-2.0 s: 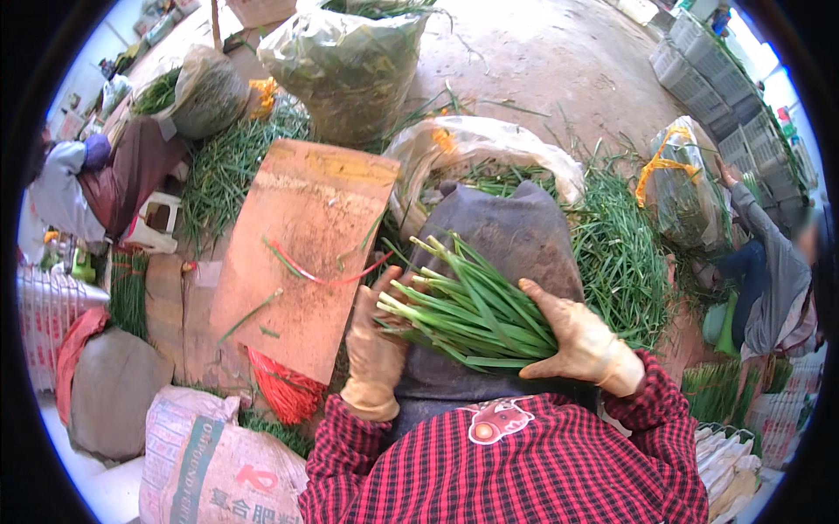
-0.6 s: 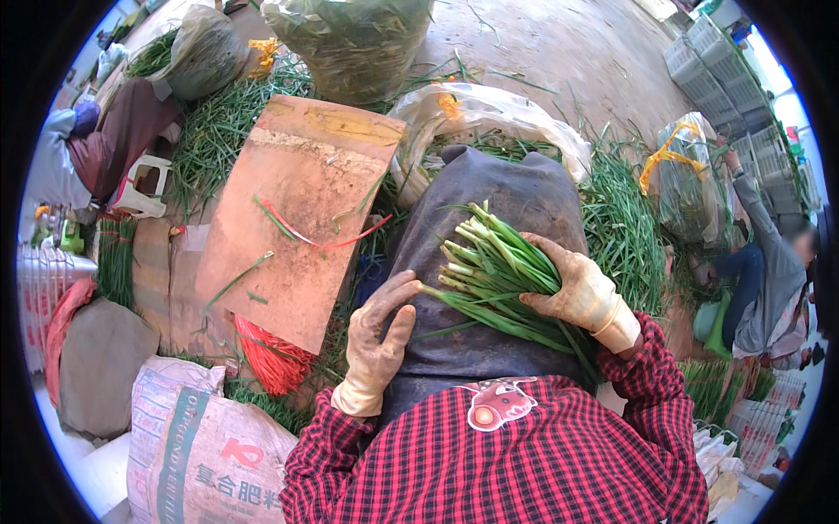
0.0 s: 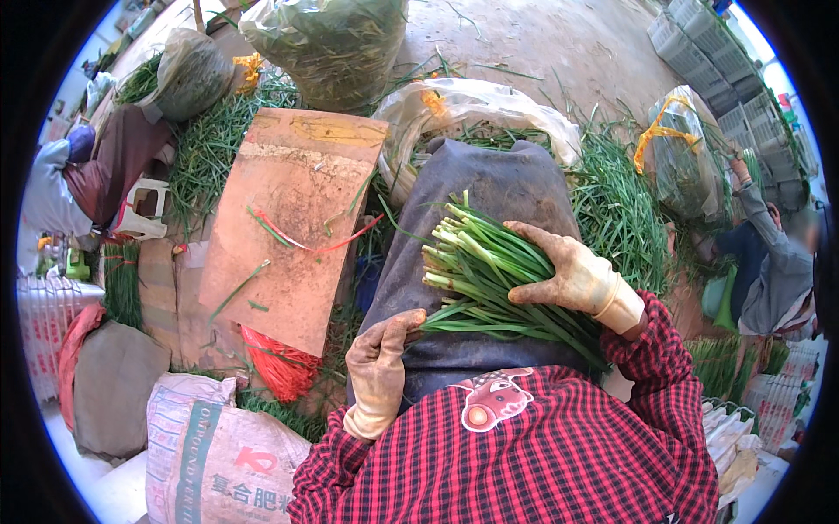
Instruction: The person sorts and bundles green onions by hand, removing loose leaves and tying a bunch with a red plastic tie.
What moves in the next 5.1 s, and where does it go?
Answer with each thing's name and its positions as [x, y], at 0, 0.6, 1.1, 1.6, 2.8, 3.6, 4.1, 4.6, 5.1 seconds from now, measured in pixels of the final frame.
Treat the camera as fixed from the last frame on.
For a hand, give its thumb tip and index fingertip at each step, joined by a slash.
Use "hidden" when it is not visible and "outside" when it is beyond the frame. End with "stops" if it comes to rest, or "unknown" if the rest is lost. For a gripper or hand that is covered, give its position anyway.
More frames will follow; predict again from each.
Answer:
bunch of green onions: [505, 272] [509, 283] [489, 274] [572, 231] [488, 234] [480, 256] [474, 253] [463, 252] [456, 265]
few loose green onion stalks: [459, 324] [383, 452] [397, 420] [388, 339] hidden hidden hidden hidden hidden
left hand: [403, 319]/[413, 308] [209, 454]/[192, 406] [244, 316]/[254, 252] [344, 174]/[374, 170] [440, 165]/[462, 109] [430, 201]/[422, 136] [416, 213]/[418, 140] [414, 213]/[413, 134] [422, 209]/[419, 135]
right hand: [516, 298]/[513, 226] [507, 292]/[509, 223] [488, 312]/[492, 228] [577, 222]/[532, 200] [364, 81]/[368, 65] [467, 204]/[474, 194] [468, 181]/[469, 190] [455, 211]/[467, 171] [441, 223]/[453, 215]

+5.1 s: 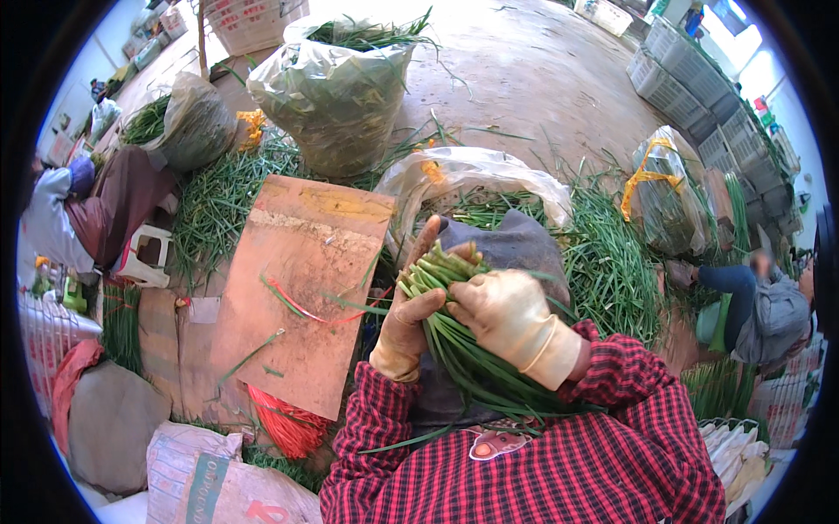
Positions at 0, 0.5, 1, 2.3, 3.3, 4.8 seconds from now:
bunch of green onions: [469, 341] [485, 335] [490, 334] [493, 372] [468, 338] [535, 202]
left hand: [442, 296]/[433, 222] [440, 294]/[433, 228] [442, 300]/[434, 230] [418, 380]/[406, 301] [456, 327]/[440, 253] [591, 338]/[598, 330]
right hand: [455, 304]/[465, 296] [485, 286]/[492, 259] [471, 278]/[469, 280] [499, 308]/[511, 289] [449, 365]/[467, 300] [588, 294]/[581, 279]

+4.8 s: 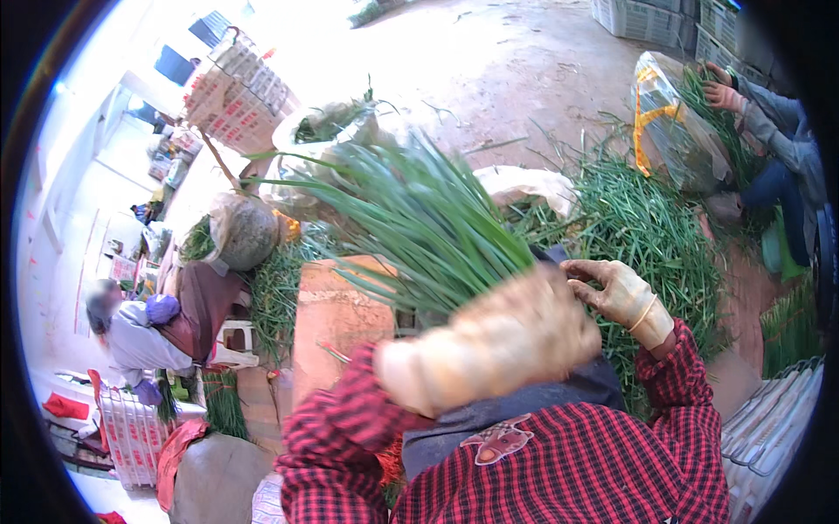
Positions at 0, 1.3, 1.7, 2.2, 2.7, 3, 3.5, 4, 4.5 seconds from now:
bunch of green onions: [439, 236] [492, 304] [503, 302] [497, 282] [506, 285] [504, 289] [500, 292] [507, 309] [261, 372]
left hand: [547, 337]/[553, 327] [582, 388]/[586, 387] [593, 397]/[587, 397] [595, 393]/[593, 390] [599, 388]/[603, 382] [599, 391]/[605, 389] [593, 396]/[594, 397] [589, 399]/[588, 404] [206, 399]/[168, 368]
right hand: [570, 285]/[566, 270] [545, 320]/[543, 313] [562, 268]/[559, 256] [487, 339]/[499, 315] [502, 315]/[515, 316] [501, 322]/[512, 320] [500, 370]/[499, 353] [670, 319]/[683, 299] [592, 268]/[586, 256]

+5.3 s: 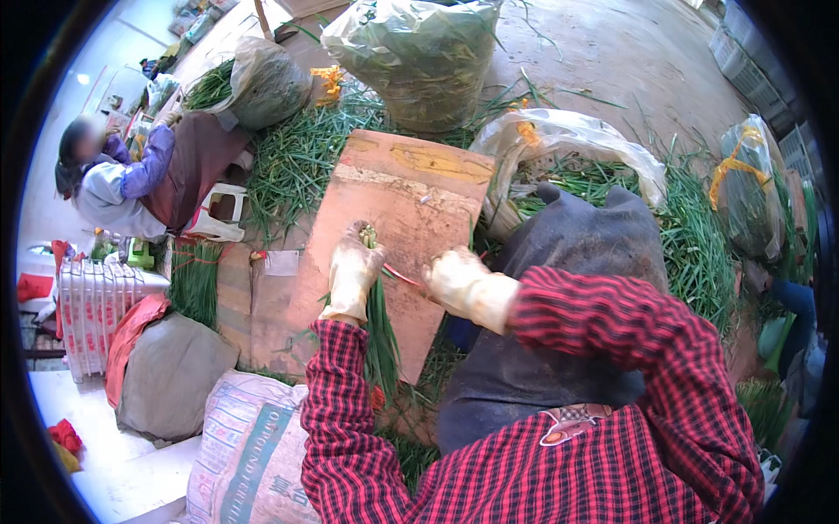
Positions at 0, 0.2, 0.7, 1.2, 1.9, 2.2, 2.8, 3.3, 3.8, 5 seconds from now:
bunch of green onions: [378, 314] [373, 317] [373, 291] [358, 279] stops
bunch of green onions: hidden hidden hidden hidden hidden hidden [593, 161] [648, 122] [689, 135] [613, 309]
red plastic tie: [406, 279] [385, 276] hidden hidden hidden hidden hidden hidden hidden hidden
left hand: [375, 245]/[365, 228] [362, 248]/[350, 233] [376, 205]/[365, 191] [548, 214]/[544, 200] [539, 234]/[540, 217] [533, 240]/[533, 206] [537, 257]/[539, 228] [542, 193]/[540, 184] [609, 170]/[620, 98] [543, 341]/[571, 279]
right hand: [439, 288]/[444, 281] [416, 278]/[416, 276] [418, 299]/[412, 294] [583, 200]/[581, 195] [557, 218]/[554, 187] [562, 212]/[560, 182] [588, 165]/[589, 153] [657, 101]/[654, 91] [738, 120]/[716, 83] [653, 304]/[660, 301]

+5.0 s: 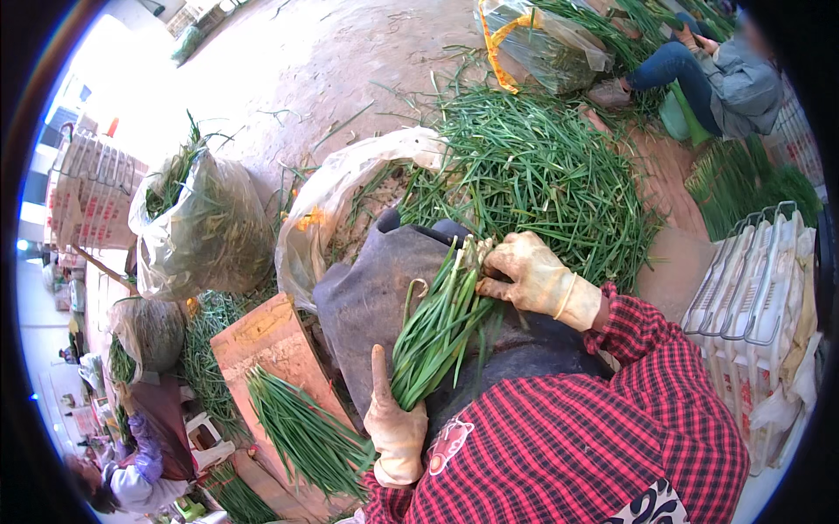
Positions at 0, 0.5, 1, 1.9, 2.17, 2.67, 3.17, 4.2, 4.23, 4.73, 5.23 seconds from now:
bunch of green onions: [439, 325] [450, 330] [461, 329] [475, 330] [471, 330] [468, 332] [464, 337] [450, 328] [451, 329] [439, 298] [530, 3]
left hand: [411, 392]/[374, 347] [419, 400]/[393, 351] [417, 405]/[403, 352] [425, 396]/[434, 348] [419, 402]/[431, 352] [418, 403]/[407, 353] [419, 406]/[408, 357] [416, 403]/[395, 357] [416, 406]/[398, 358] [404, 383]/[389, 331] [414, 334]/[378, 291]
right hand: [477, 283]/[490, 266] [475, 300]/[477, 298] [548, 200]/[547, 167] [519, 201]/[523, 202] [479, 216]/[473, 188] [522, 180]/[533, 173] [529, 207]/[532, 206] [503, 256]/[479, 240] [499, 251]/[473, 235] [447, 196]/[415, 178] outside

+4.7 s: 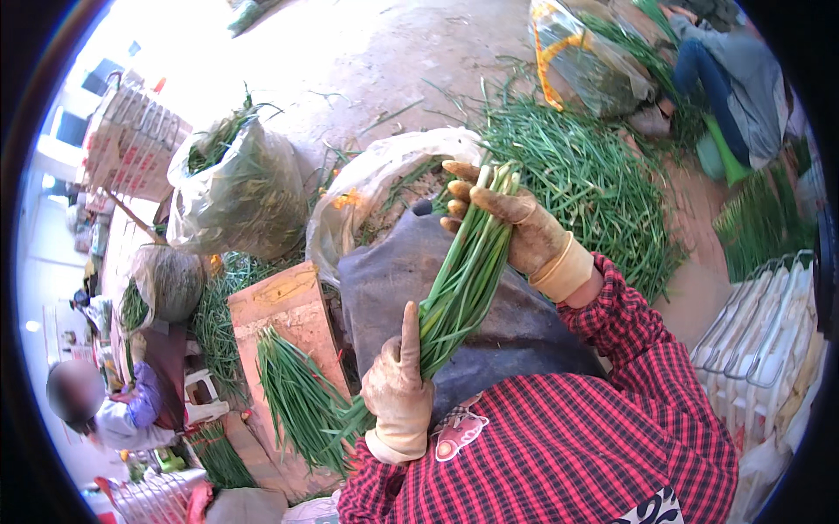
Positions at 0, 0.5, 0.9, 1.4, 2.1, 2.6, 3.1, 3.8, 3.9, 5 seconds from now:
bunch of green onions: [461, 282] [571, 24] [577, 86] [311, 259] [402, 345] [401, 353] [393, 356] [408, 354] [408, 351] [313, 371]
left hand: [414, 363]/[409, 307] [433, 311]/[408, 259] [428, 302]/[419, 261] [338, 300]/[323, 236] [308, 329]/[318, 282] [325, 324]/[332, 299] [296, 354]/[288, 330] [341, 329]/[351, 275] [338, 321]/[345, 273] [296, 363]/[268, 348]
right hand: [483, 187]/[455, 169] outside outside [293, 286]/[291, 228] [300, 287]/[312, 270] [277, 321]/[289, 304] [388, 137]/[397, 145] [323, 110]/[326, 109] [362, 78]/[376, 64] [269, 358]/[278, 360]

